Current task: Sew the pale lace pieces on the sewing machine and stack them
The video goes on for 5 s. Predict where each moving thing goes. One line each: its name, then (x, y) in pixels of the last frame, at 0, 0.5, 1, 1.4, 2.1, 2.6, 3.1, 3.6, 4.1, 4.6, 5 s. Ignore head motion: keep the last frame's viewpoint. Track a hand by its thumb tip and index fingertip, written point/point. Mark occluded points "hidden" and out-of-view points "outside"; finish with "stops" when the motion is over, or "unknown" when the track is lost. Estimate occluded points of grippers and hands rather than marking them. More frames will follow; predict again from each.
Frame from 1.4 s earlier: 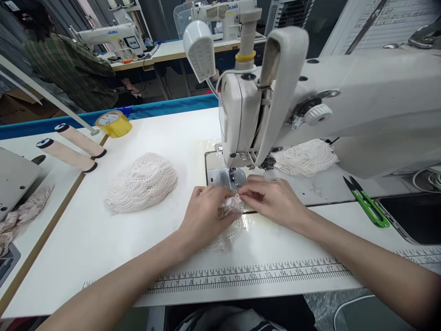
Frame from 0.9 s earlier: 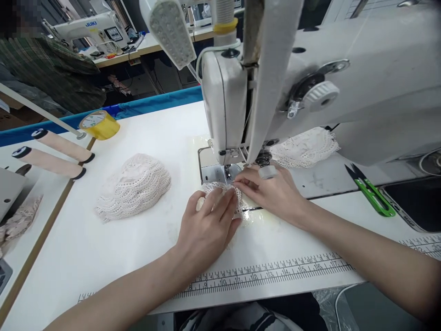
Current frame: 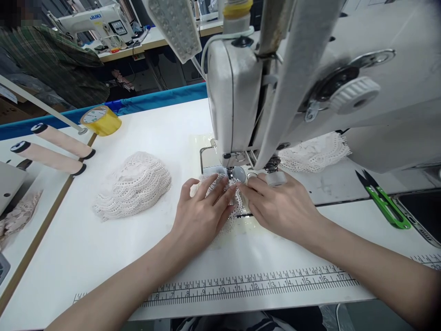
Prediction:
pale lace piece: (229, 195) (230, 193) (226, 188) (222, 183) (226, 181) (223, 184) (221, 184) (218, 178) (214, 174) stops
left hand: (231, 201)/(239, 186) (232, 201)/(239, 185) (231, 200)/(237, 188) (210, 211)/(222, 212) (227, 183)/(230, 191) (228, 205)/(236, 194) (226, 195)/(235, 187) (232, 206)/(236, 194) (229, 200)/(235, 190) (228, 196)/(233, 185) (227, 196)/(233, 184)
right hand: (252, 192)/(245, 191) (251, 190)/(244, 188) (253, 188)/(240, 184) (249, 189)/(242, 197) (242, 182)/(240, 184) (247, 191)/(243, 198) (246, 185)/(240, 191) (241, 194)/(240, 194) (241, 190)/(238, 188) (240, 189)/(236, 182) (242, 191)/(237, 185)

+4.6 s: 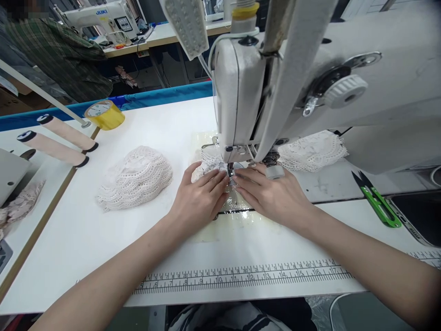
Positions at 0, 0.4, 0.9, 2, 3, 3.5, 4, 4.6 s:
pale lace piece: (215, 169) (216, 167) (228, 199) (240, 184) (240, 179) (240, 178) (239, 175) (240, 173)
left hand: (228, 190)/(233, 181) (227, 190)/(233, 179) (220, 188)/(222, 183) (225, 197)/(239, 187) (225, 200)/(235, 195) (226, 200)/(235, 196) (226, 194)/(236, 189) (223, 192)/(235, 186)
right hand: (240, 185)/(237, 178) (242, 186)/(237, 180) (238, 194)/(233, 191) (249, 181)/(242, 173) (251, 191)/(240, 196) (251, 189)/(241, 196) (253, 184)/(240, 186) (254, 185)/(238, 184)

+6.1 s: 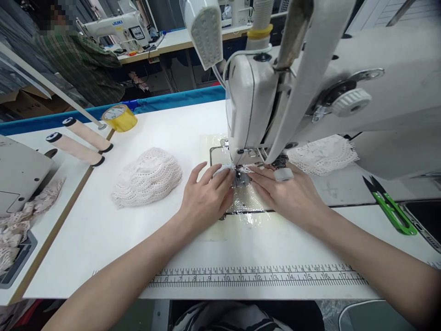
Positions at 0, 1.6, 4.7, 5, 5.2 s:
pale lace piece: (244, 170) (122, 163) (147, 171) stops
pale lace piece: (320, 154) (320, 154) (320, 154) (320, 154) (304, 157)
left hand: (232, 189)/(239, 173) (89, 147)/(98, 152) (253, 217)/(264, 201) (259, 218)/(267, 207) (253, 211)/(264, 205)
right hand: (255, 182)/(248, 180) (132, 165)/(119, 152) unknown

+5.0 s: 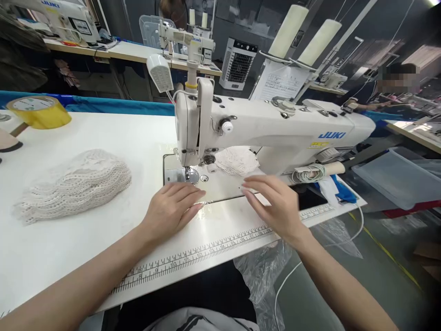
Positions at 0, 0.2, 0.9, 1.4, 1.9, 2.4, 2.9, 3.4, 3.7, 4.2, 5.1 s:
pale lace piece: (236, 161) (230, 162) (191, 218) (188, 213) (192, 211) (189, 213) (188, 217) (195, 207) (194, 208) (194, 204) (195, 198)
left hand: (199, 203)/(206, 195) (195, 198)/(203, 194) (189, 194)/(174, 197) (186, 193)/(182, 193) (183, 190)/(181, 191) (185, 196)/(184, 194) (185, 198)/(187, 200) (194, 206)/(193, 193) (195, 209)/(192, 195) (193, 203)/(194, 188) (193, 199)/(193, 184)

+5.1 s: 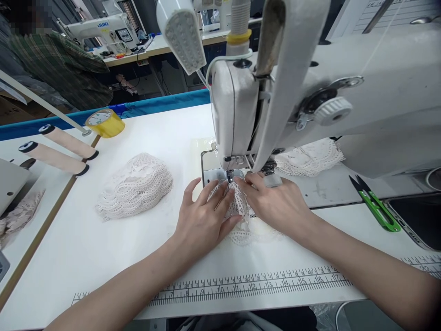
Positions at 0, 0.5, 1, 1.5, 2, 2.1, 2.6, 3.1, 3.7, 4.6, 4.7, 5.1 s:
pale lace piece: (240, 211) (240, 205) (234, 200) (238, 188) (236, 193) (236, 195) (235, 193) (234, 184) (230, 180) stops
left hand: (239, 212)/(237, 191) (236, 206)/(235, 187) (230, 231)/(224, 227) (231, 202)/(230, 199) (229, 206)/(220, 219) (228, 212)/(230, 213) (227, 214)/(237, 202) (223, 199)/(234, 188) (226, 186)/(230, 197) stops
right hand: (256, 188)/(239, 179) (257, 186)/(239, 176) (255, 214)/(257, 221) (253, 192)/(242, 194) (251, 200)/(247, 206) (251, 203)/(247, 210) (252, 200)/(245, 207) (246, 189)/(240, 192) (240, 187)/(237, 187) (239, 187)/(237, 188) stops

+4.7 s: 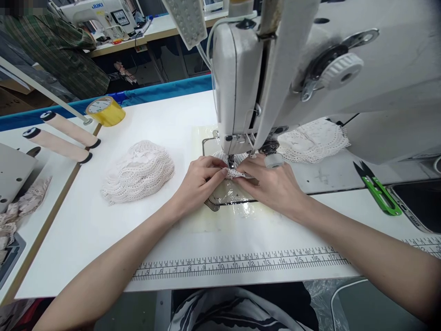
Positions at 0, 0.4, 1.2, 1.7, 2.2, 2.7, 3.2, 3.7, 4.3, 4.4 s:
pale lace piece: (233, 166) (232, 167) (228, 170) (228, 170) (223, 162) (222, 159) (220, 155) (217, 152) (216, 149) (215, 155)
left hand: (226, 169)/(231, 182) (226, 169)/(231, 181) (235, 200)/(238, 184) (235, 199)/(237, 182) (232, 189)/(235, 173) (231, 193)/(235, 180) (232, 190)/(235, 176) (231, 186)/(235, 171) (224, 176)/(224, 163) (224, 177)/(220, 171)
right hand: (239, 172)/(238, 174) (238, 172)/(239, 173) (249, 179)/(241, 184) (249, 175)/(240, 181) (246, 169)/(240, 168) (243, 177)/(238, 176) (242, 177)/(239, 171) (241, 176)/(236, 164) (243, 175)/(240, 169) (247, 172)/(241, 168)

